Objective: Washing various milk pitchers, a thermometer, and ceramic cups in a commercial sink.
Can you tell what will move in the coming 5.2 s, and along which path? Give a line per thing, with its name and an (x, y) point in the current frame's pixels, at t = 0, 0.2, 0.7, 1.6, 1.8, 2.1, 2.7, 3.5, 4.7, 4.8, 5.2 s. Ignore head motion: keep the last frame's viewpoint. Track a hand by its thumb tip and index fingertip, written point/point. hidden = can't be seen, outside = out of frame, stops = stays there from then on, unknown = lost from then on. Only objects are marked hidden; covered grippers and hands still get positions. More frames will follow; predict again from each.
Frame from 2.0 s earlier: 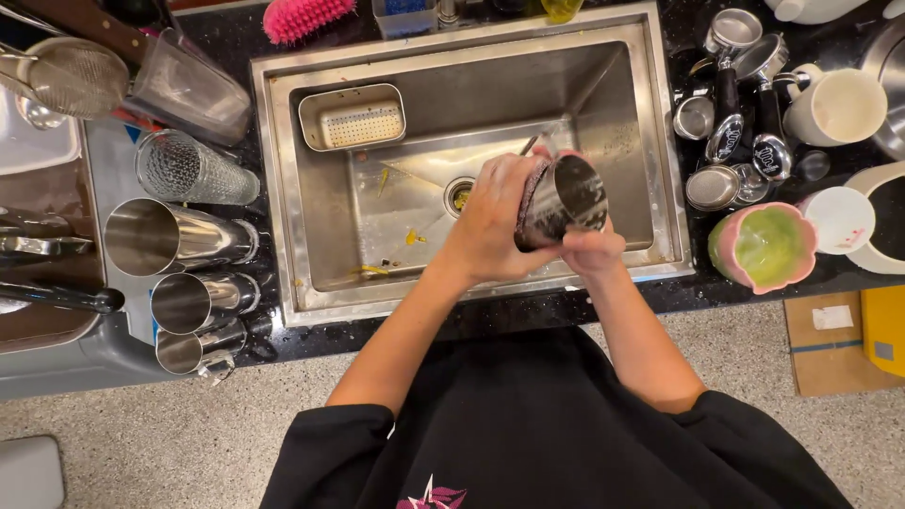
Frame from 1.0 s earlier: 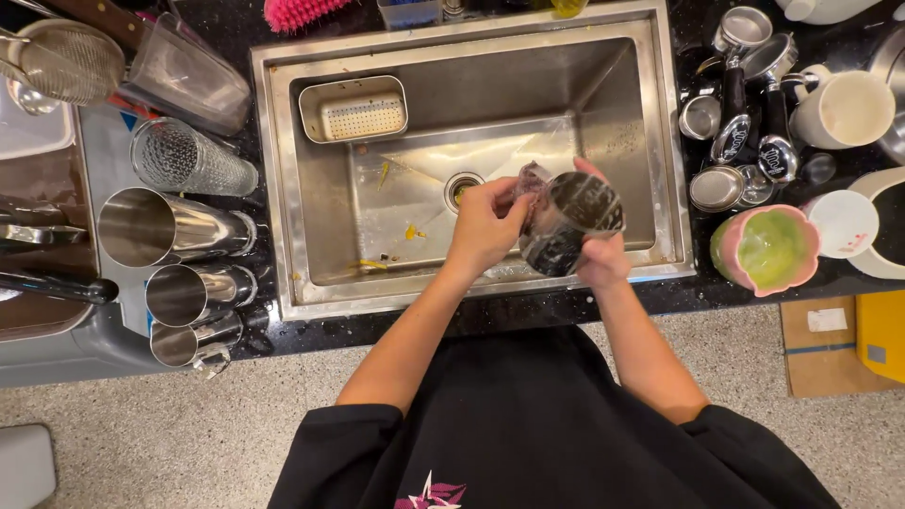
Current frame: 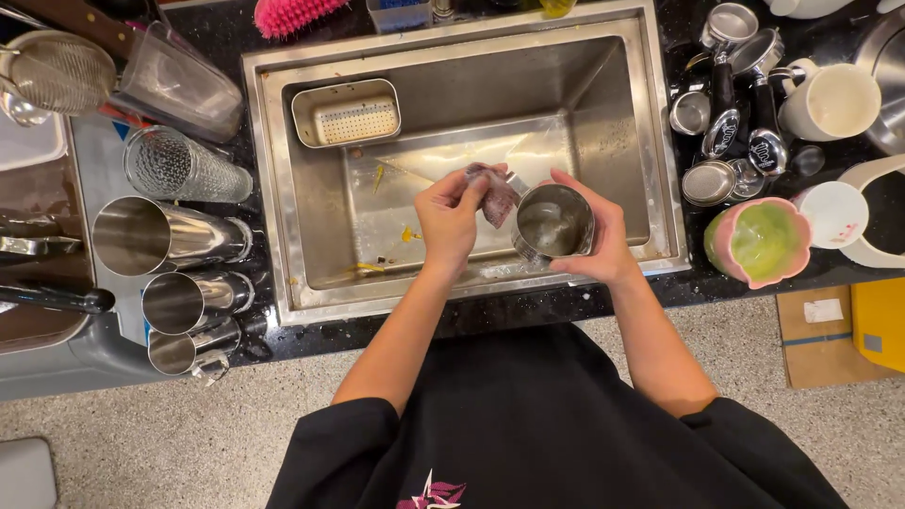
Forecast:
stainless steel milk pitcher: (552, 225) (554, 216) (454, 236) (571, 140) (584, 132) (560, 120) (547, 109) (537, 112) (547, 101) (543, 106) (543, 94)
pink scrubbing sponge: (493, 194) (477, 200) (359, 275) hidden hidden hidden (370, 313) stops
left hand: (486, 181)/(496, 170) (464, 187)/(476, 181) (376, 281)/(370, 241) (522, 36)/(511, 31) outside outside (530, 84)/(539, 109) (512, 79)/(521, 109) (543, 71)/(526, 82) (537, 72)/(521, 96) (541, 94)/(500, 82)
right hand: (553, 265)/(555, 172) (581, 235)/(561, 182) (477, 216)/(453, 216) (612, 107)/(570, 112) (626, 102)/(582, 104) (600, 88)/(557, 95) (566, 88)/(550, 91) (551, 99)/(548, 109) (570, 97)/(551, 103) (560, 103)/(553, 106) (556, 107)/(551, 109)

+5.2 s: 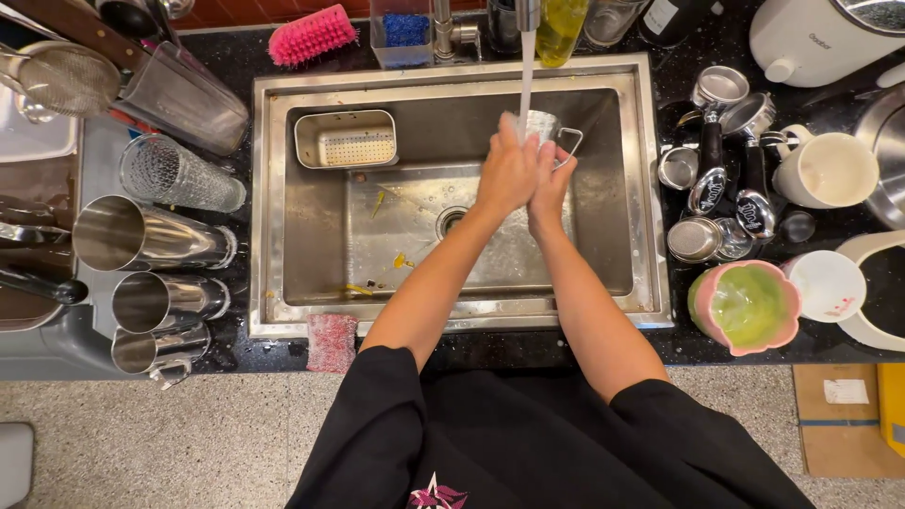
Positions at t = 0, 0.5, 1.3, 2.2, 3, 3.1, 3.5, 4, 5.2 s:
stainless steel milk pitcher: (539, 134) (538, 136) (524, 157) (526, 172) (558, 165) (565, 162) (555, 163) (542, 166) (533, 173)
left hand: (533, 135)/(498, 119) (543, 137)/(508, 103) (516, 164)/(522, 117) (485, 166)/(461, 148) (557, 163)/(534, 130) (567, 142)/(541, 132) (521, 150)/(527, 173) (486, 175)/(479, 195) (485, 180)/(479, 200)
right hand: (551, 147)/(549, 148) (559, 142)/(548, 143) (532, 184)/(552, 189) (527, 191)/(536, 181) (557, 186)/(536, 182) (565, 185)/(548, 181) (553, 191)/(558, 198) (553, 168)/(540, 189) (559, 163)/(557, 190)

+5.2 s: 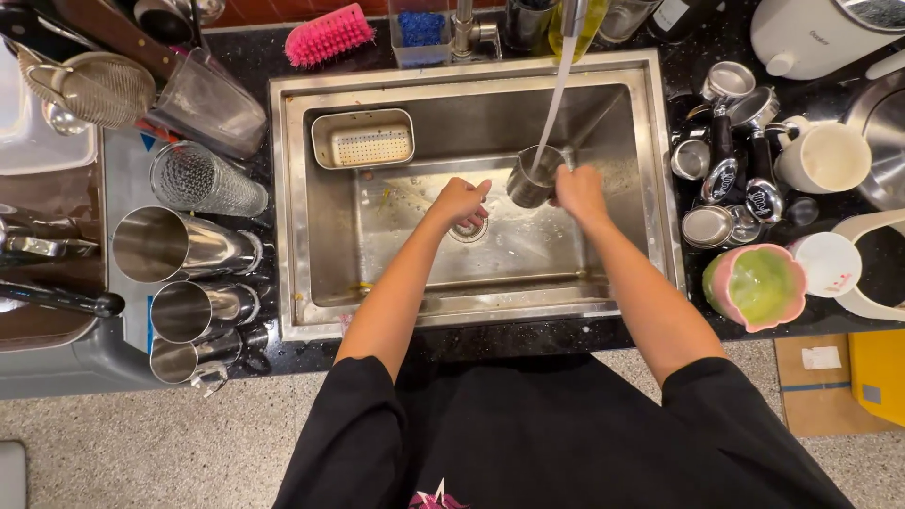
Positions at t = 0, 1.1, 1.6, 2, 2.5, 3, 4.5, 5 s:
stainless steel milk pitcher: (536, 175) (520, 202) (541, 171) (527, 175) (534, 178) (531, 187) (480, 264) (481, 288)
left hand: (488, 184)/(481, 203) (538, 172)/(517, 199) (539, 199)/(547, 148) (514, 142)/(518, 162) (512, 168)/(508, 181) (504, 79)/(501, 62) (449, 230)/(492, 210) (460, 242)/(493, 236)
right hand: (562, 165)/(560, 191) (556, 177)/(533, 200) (567, 162)/(557, 162) (537, 166)/(541, 172) (535, 192)/(536, 191) (527, 187)/(539, 187) (524, 301)/(528, 273) (534, 300)/(518, 285)

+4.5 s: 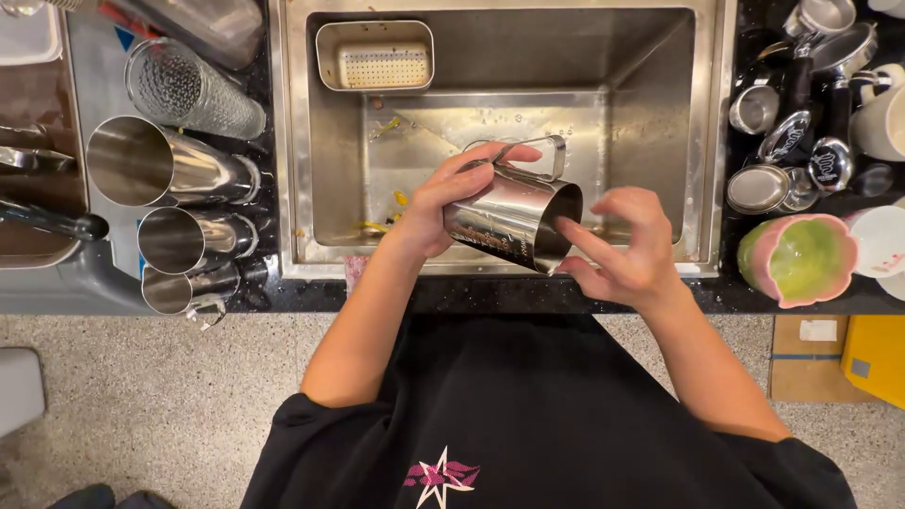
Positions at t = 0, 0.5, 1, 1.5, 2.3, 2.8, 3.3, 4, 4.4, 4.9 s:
stainless steel milk pitcher: (512, 215) (510, 241) (517, 235) (522, 232) (498, 219) (501, 177) (542, 237) (542, 220) (536, 229) (525, 246)
pink scrubbing sponge: (355, 270) (355, 270) (355, 270) (355, 270) (355, 270) (355, 270) (355, 270) (387, 269) (530, 236) (519, 236)
left hand: (481, 173)/(530, 152) (490, 188)/(527, 182) (502, 174)/(537, 179) (506, 171)/(535, 177) (469, 157)/(521, 163) (512, 192)/(489, 118) (487, 245)/(506, 199) (401, 255)/(378, 247) (522, 217)/(500, 197) (499, 202)/(506, 179)
right hand: (554, 257)/(564, 227) (566, 258)/(551, 240) (576, 252)/(555, 229) (570, 254)/(554, 224) (588, 292)/(645, 201) (600, 192)/(612, 180) (507, 288)/(540, 195) (509, 259)/(549, 188) (510, 267)/(535, 192) (503, 276)/(530, 207)

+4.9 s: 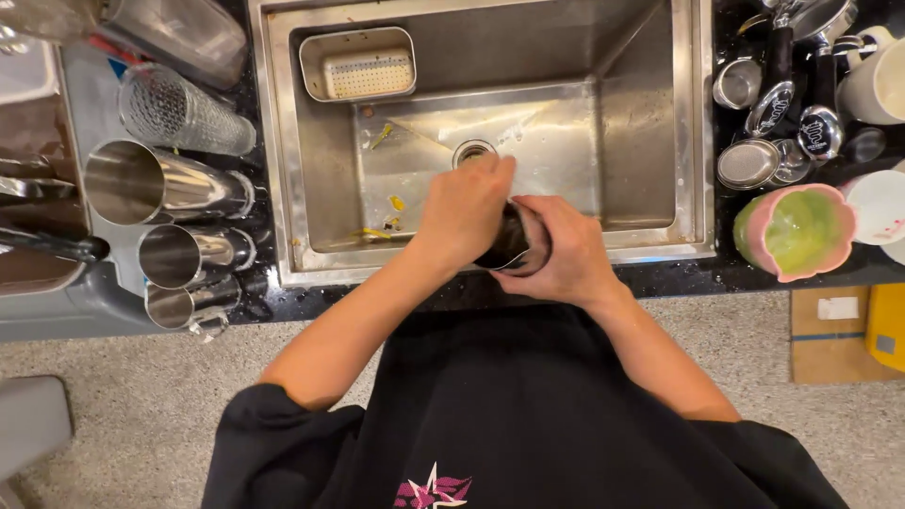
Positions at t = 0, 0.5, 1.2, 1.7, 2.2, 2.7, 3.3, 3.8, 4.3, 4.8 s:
stainless steel milk pitcher: (515, 238) (524, 230) (569, 203) (544, 197) (551, 213) (543, 219) (537, 226) stops
pink scrubbing sponge: (506, 226) (506, 214) (406, 270) (415, 288) stops
left hand: (490, 196)/(495, 173) (492, 205)/(503, 196) (407, 281)/(393, 253) (465, 193)/(448, 144) (528, 179)/(525, 167) (515, 188)/(517, 177) (517, 198)/(519, 184) (516, 203)/(515, 187) (514, 206)/(508, 194) (518, 193)/(515, 187)
right hand: (495, 268)/(517, 199) (509, 264)/(530, 192) (529, 235)/(583, 169) (517, 240)/(551, 157) (518, 250)/(547, 170) (514, 253)/(542, 176) (512, 261)/(537, 184) stops

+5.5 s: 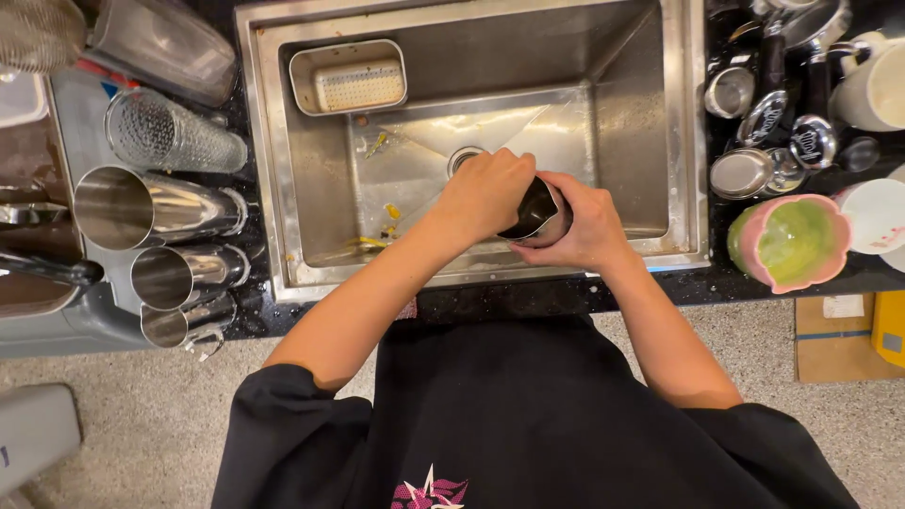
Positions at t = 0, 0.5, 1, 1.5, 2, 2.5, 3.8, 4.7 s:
stainless steel milk pitcher: (537, 211) (559, 195) (574, 170) (570, 90) (571, 88) (558, 93) (569, 95) (566, 103)
left hand: (509, 197)/(514, 181) (526, 175)/(529, 161) (540, 131)/(546, 102) outside outside outside (561, 74)/(542, 60) (541, 99)/(551, 79)
right hand: (515, 246)/(534, 177) (534, 230)/(560, 157) (552, 205)/(587, 137) (541, 126)/(581, 75) (541, 118)/(586, 72) (536, 126)/(576, 81) (540, 121)/(582, 63) (537, 137)/(567, 79)

